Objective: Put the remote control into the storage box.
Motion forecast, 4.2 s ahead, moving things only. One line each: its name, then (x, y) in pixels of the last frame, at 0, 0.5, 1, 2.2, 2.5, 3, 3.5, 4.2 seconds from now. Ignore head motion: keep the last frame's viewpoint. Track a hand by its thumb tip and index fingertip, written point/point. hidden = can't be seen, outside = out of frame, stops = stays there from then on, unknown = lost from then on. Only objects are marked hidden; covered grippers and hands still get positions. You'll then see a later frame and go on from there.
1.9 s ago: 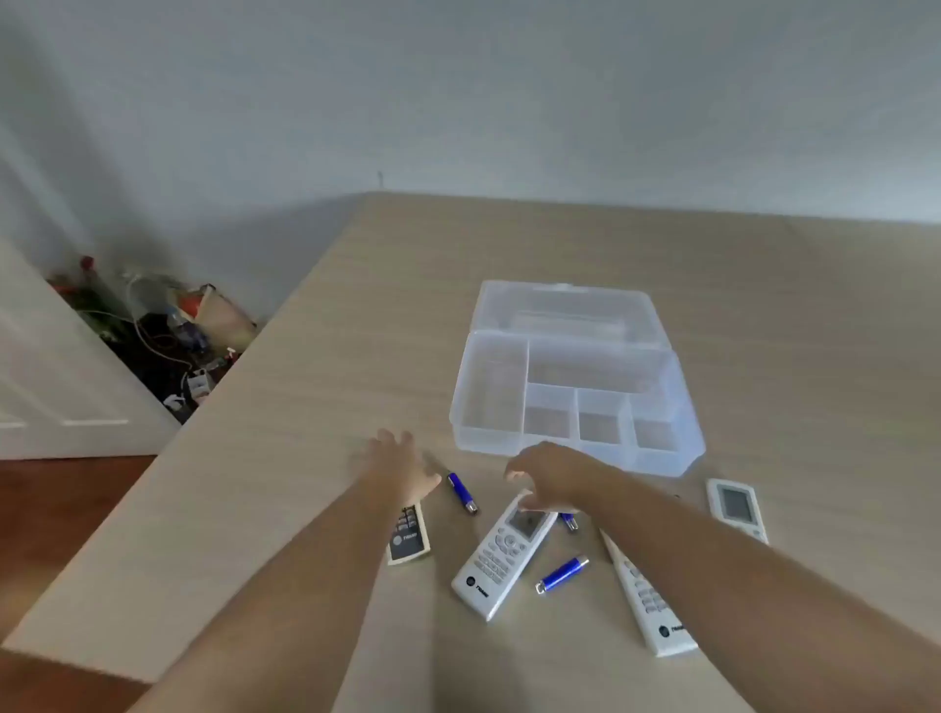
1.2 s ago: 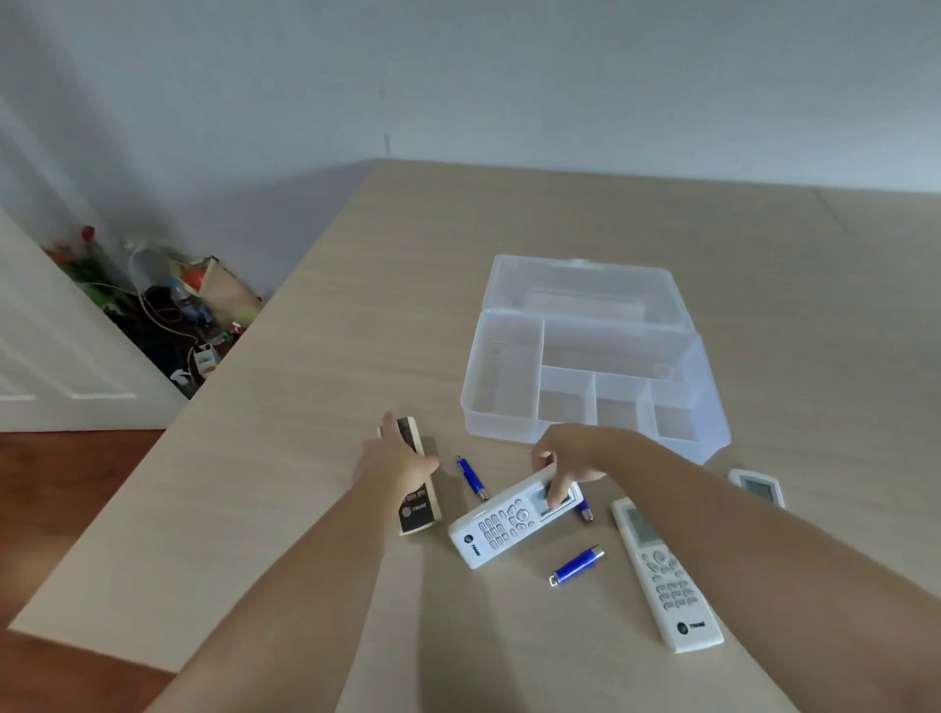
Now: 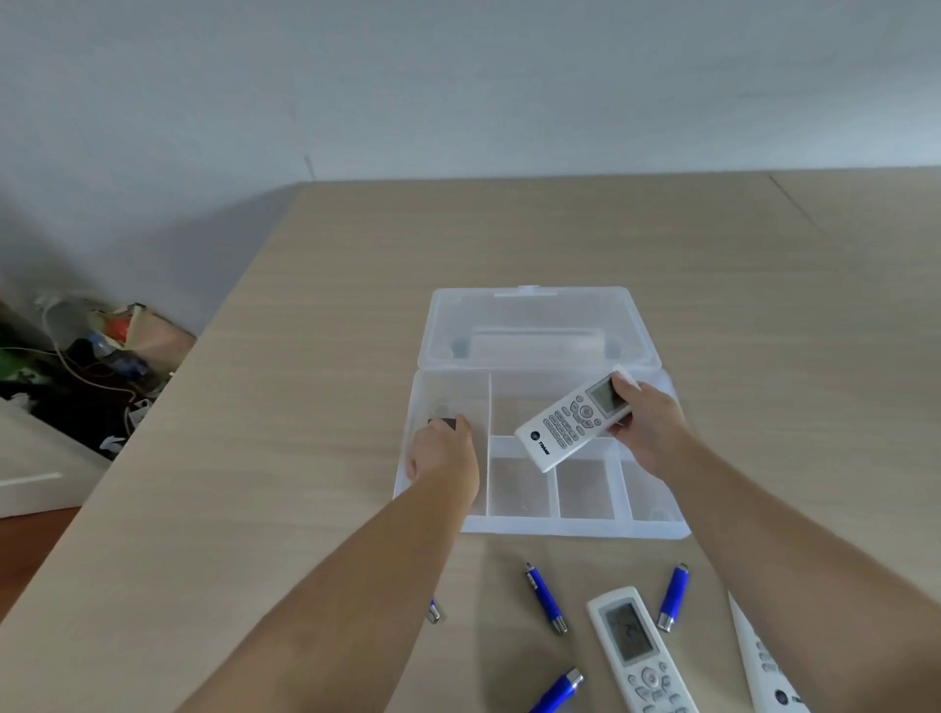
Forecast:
black and beige remote control: (444, 428) (446, 490) (439, 462) stops
white remote control: (576, 419) (572, 404) (543, 413) (554, 420) (554, 420) (554, 420) (554, 420) hidden
white remote control: (643, 665) (643, 665) (643, 665) (656, 694) (660, 706) (621, 598) (460, 434) (505, 376)
white remote control: (765, 665) (765, 665) hidden (802, 664) (809, 670) (822, 541) (595, 394) (551, 403)
left hand: (457, 465)/(451, 420) (486, 428)/(475, 433) (471, 443)/(482, 438) (624, 684)/(642, 600) (616, 693)/(624, 616) (651, 529)/(658, 544) (510, 425)/(495, 419) (536, 384)/(525, 365)
right hand: (610, 379)/(603, 391) (612, 379)/(606, 377) (547, 428)/(587, 421) (725, 595)/(774, 575) (735, 620)/(780, 583) (784, 437)/(774, 466) (641, 388)/(634, 385) (617, 388)/(618, 405)

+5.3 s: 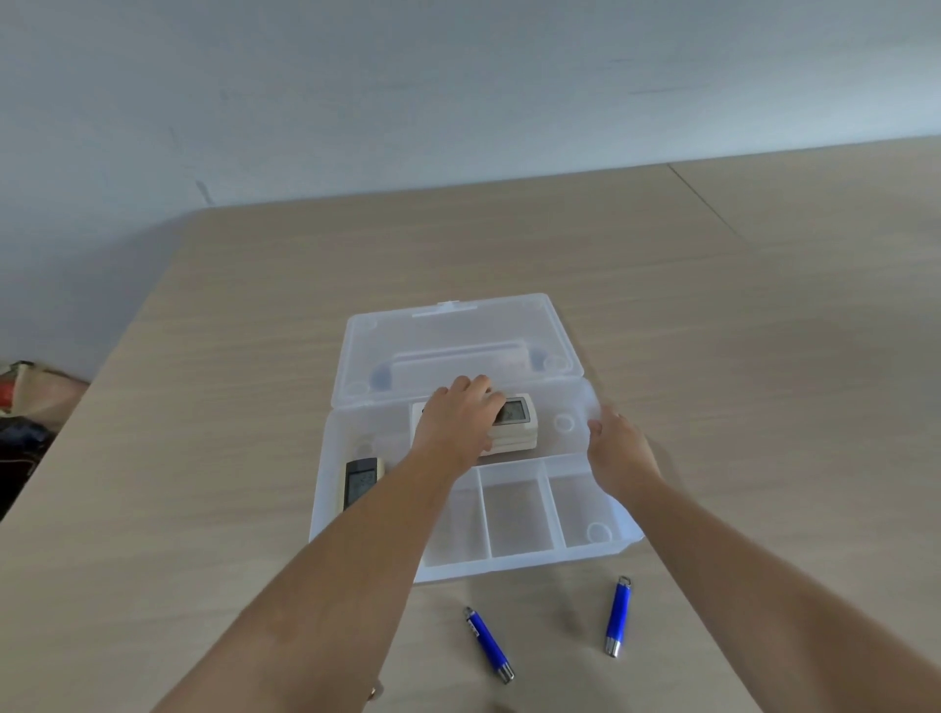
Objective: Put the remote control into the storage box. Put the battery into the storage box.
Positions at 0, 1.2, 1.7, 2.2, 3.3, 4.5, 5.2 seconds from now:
blue cylindrical battery: (375, 689) (343, 665) (364, 628) (442, 514) (495, 467) (608, 518) (596, 513)
blue cylindrical battery: (490, 644) (480, 635) (464, 608) (586, 495) hidden (611, 514) (611, 514)
left hand: (487, 430)/(492, 396) (372, 648)/(346, 699) (368, 651)/(350, 676) (447, 521)/(441, 533) (500, 476)/(494, 483) (583, 492)/(597, 508) outside
right hand: (600, 419)/(597, 414) (471, 629)/(495, 616) (454, 617)/(468, 600) (582, 496)/(585, 487) (609, 488)/(595, 499) (632, 472)/(639, 491) (612, 626)/(636, 644)

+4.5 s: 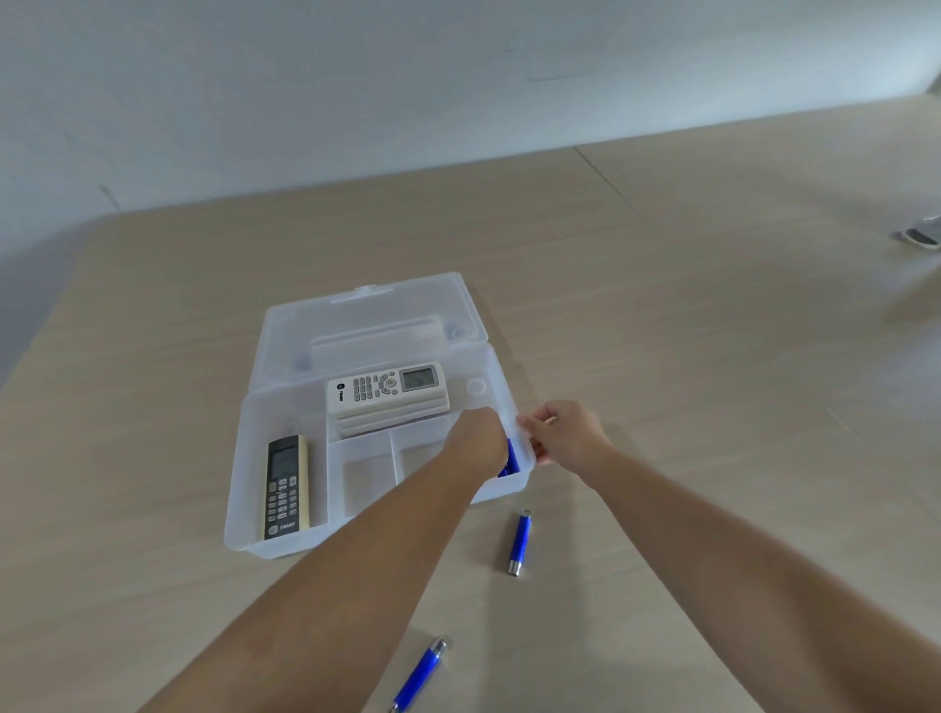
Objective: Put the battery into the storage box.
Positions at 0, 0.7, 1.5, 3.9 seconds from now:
blue cylindrical battery: (520, 542) (512, 550) (480, 435) (490, 461)
blue cylindrical battery: (419, 676) (415, 674) (392, 470) (479, 462)
left hand: (482, 439)/(490, 449) (427, 684)/(404, 660) (396, 469)/(409, 464) (474, 417)/(471, 422)
right hand: (524, 416)/(532, 433) (514, 550)/(529, 559) (477, 434)/(474, 412) (514, 405)/(506, 390)

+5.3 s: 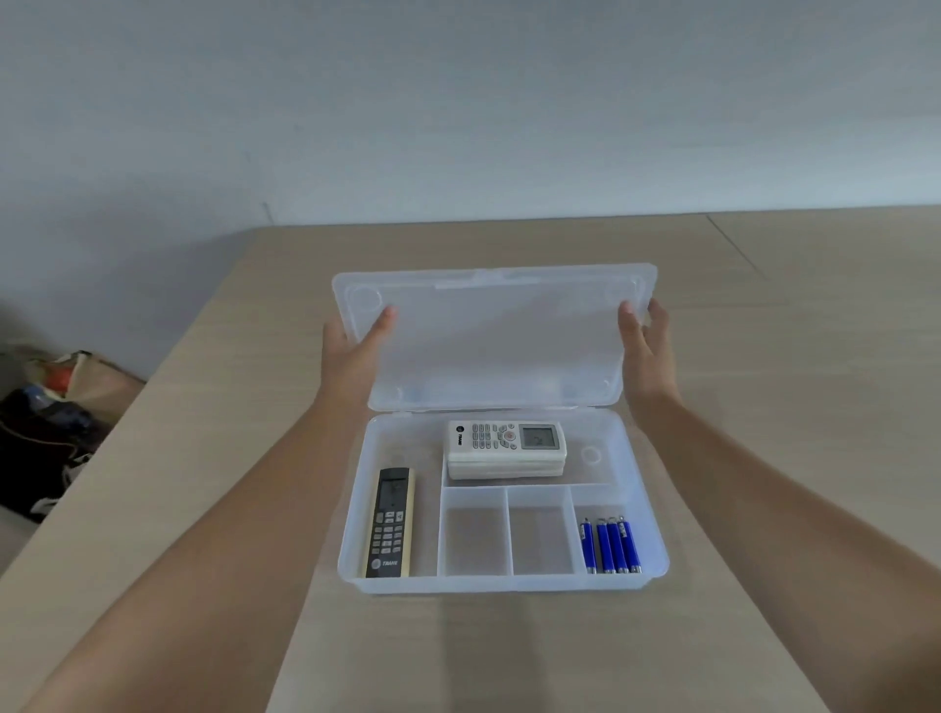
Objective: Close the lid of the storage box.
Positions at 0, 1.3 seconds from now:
clear plastic storage box lid: (496, 337) (502, 508)
left hand: (390, 303)/(370, 321) (453, 685)/(454, 566)
right hand: (622, 302)/(639, 300) (584, 661)/(567, 557)

